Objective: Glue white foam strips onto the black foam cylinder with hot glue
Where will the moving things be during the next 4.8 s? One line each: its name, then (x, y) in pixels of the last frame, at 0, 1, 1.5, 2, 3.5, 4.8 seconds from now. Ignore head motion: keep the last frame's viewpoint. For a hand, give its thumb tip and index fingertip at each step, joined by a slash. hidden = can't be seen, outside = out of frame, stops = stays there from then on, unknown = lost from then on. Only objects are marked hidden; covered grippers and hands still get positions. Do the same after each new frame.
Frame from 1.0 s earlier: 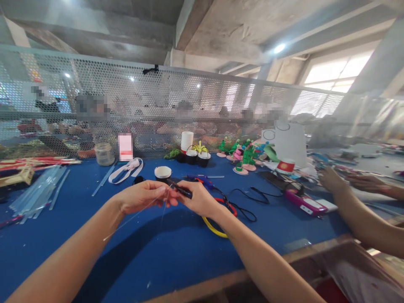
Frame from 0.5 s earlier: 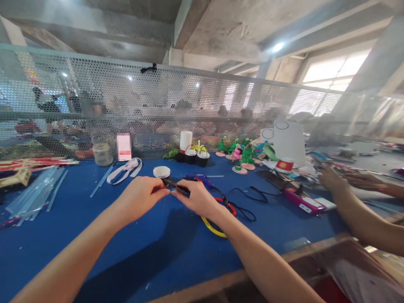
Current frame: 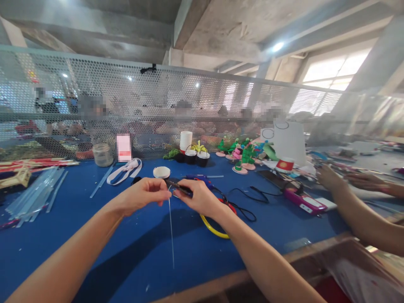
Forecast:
thin translucent white strip: (170, 215) (166, 209) (169, 185) (155, 213) (159, 211) (170, 202)
left hand: (174, 196)/(164, 201) (169, 191)/(171, 200) (174, 186)/(167, 194) (171, 191)/(169, 200) (171, 191)/(163, 199) (170, 187)/(173, 196)

